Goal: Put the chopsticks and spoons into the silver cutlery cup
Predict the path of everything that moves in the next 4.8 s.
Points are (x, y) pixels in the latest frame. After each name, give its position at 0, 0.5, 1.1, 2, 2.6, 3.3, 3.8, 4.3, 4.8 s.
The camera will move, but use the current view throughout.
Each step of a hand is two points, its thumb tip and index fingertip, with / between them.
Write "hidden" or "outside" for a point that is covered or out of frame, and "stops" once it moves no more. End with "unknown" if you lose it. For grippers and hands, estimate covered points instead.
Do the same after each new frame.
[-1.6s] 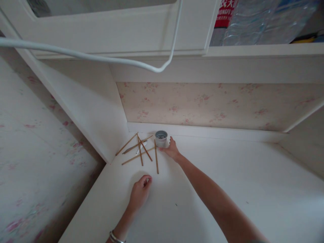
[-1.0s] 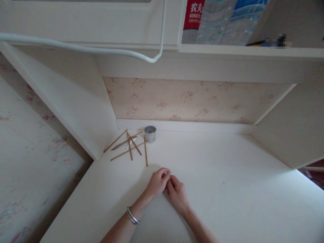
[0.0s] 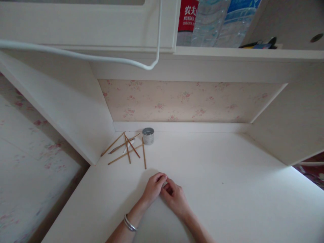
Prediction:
light wooden chopstick: (144, 154) (144, 154) (144, 154) (144, 154) (144, 154) (144, 154) (144, 154) (141, 154) (135, 151)
left hand: (167, 175)/(168, 180) (167, 175)/(168, 180) (167, 175)/(168, 180) (167, 175)/(168, 179) (167, 174)/(168, 178) (167, 174)/(168, 178) (158, 165)/(160, 166) (153, 164)/(153, 159) (147, 159)/(142, 156)

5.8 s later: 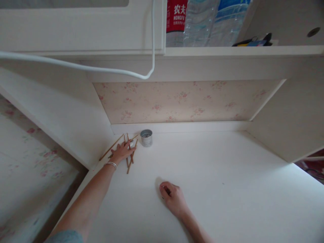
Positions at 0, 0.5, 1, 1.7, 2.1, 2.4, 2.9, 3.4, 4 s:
silver cutlery cup: (146, 138) (146, 138) (146, 138) (146, 138) (146, 138) (146, 138) (148, 137) (163, 170) (167, 175)
dark brown wooden chopstick: (131, 149) (132, 165) (131, 184) stops
brown wooden chopstick: (126, 153) (127, 168) (126, 189) (122, 188) stops
light wooden chopstick: (114, 171) (112, 175) (111, 193) (116, 189) stops
light wooden chopstick: (132, 157) (133, 173) (133, 195) stops
light wooden chopstick: (126, 144) (126, 157) (126, 172) (124, 174) stops
light wooden chopstick: (111, 147) (111, 147) (111, 147) (113, 146) (114, 164) (112, 171) (110, 173) stops
metal spoon: (123, 156) (124, 159) (129, 170) (121, 177) stops
white ceramic spoon: (132, 144) (133, 156) (133, 173) (129, 175) stops
left hand: (135, 148)/(131, 140) (136, 162)/(132, 152) (138, 180)/(131, 166) (114, 151)/(115, 147) (106, 174)/(114, 165) (106, 186)/(113, 176) (117, 201)/(120, 198) (126, 187)/(128, 185) (133, 176)/(131, 181)
right hand: (161, 188)/(159, 190) (161, 190)/(159, 192) (161, 191)/(158, 193) (161, 189)/(158, 192) (155, 184)/(152, 183) (145, 151)/(148, 140) (149, 141)/(150, 140) (167, 178)/(167, 175) (176, 194)/(177, 180)

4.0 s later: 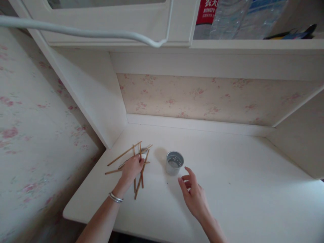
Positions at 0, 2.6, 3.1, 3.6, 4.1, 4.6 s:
dark brown wooden chopstick: (142, 165) (178, 151) stops
brown wooden chopstick: (134, 167) (134, 167) (130, 166) (180, 133) (180, 150) (178, 151)
left hand: (143, 159)/(141, 163) (178, 177)/(174, 159) (179, 179)/(173, 160) stops
right hand: (181, 179)/(183, 169) (135, 155)/(138, 155) (130, 158)/(133, 160) (180, 133)/(179, 133) (181, 148)/(178, 151) (179, 150)/(174, 153)

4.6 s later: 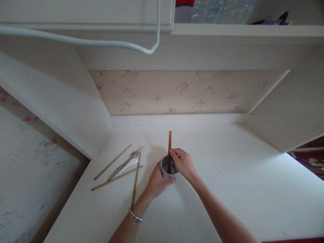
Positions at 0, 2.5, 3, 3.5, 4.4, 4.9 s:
dark brown wooden chopstick: (169, 152) hidden hidden (175, 149) (174, 150) (175, 152)
light wooden chopstick: (117, 178) (169, 152) (171, 151) (171, 149) (172, 151) (174, 152)
left hand: (176, 179)/(169, 161) (172, 148)/(174, 151) (173, 148)/(173, 155) (174, 165)/(167, 149) (177, 181)/(168, 159) (179, 181)/(172, 160)

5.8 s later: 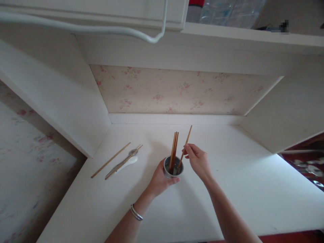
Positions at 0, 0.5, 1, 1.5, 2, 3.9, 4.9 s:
light wooden chopstick: (185, 148) (179, 152) stops
light wooden chopstick: (125, 162) (125, 162) (125, 162) (125, 162) (126, 160) (171, 150) (171, 151)
left hand: (181, 180)/(174, 160) (181, 180)/(173, 160) (181, 180)/(173, 159) (178, 181)/(171, 160) (131, 158)/(131, 159) (173, 153)/(173, 152) (176, 168)/(170, 151)
right hand: (186, 145)/(183, 149) (180, 150)/(176, 154) (179, 152)/(175, 152) (170, 176)/(177, 156) (170, 177)/(176, 158) (169, 179)/(174, 159) (170, 179)/(173, 159)

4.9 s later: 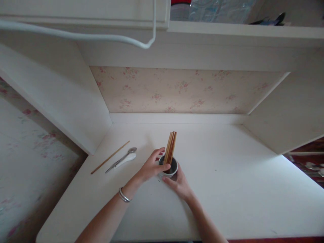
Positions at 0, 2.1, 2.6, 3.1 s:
light wooden chopstick: (110, 157) (129, 155) (181, 146) (174, 150)
right hand: (164, 177)/(169, 158) (129, 155)/(130, 143) (182, 143)/(180, 144) (173, 150)/(170, 151)

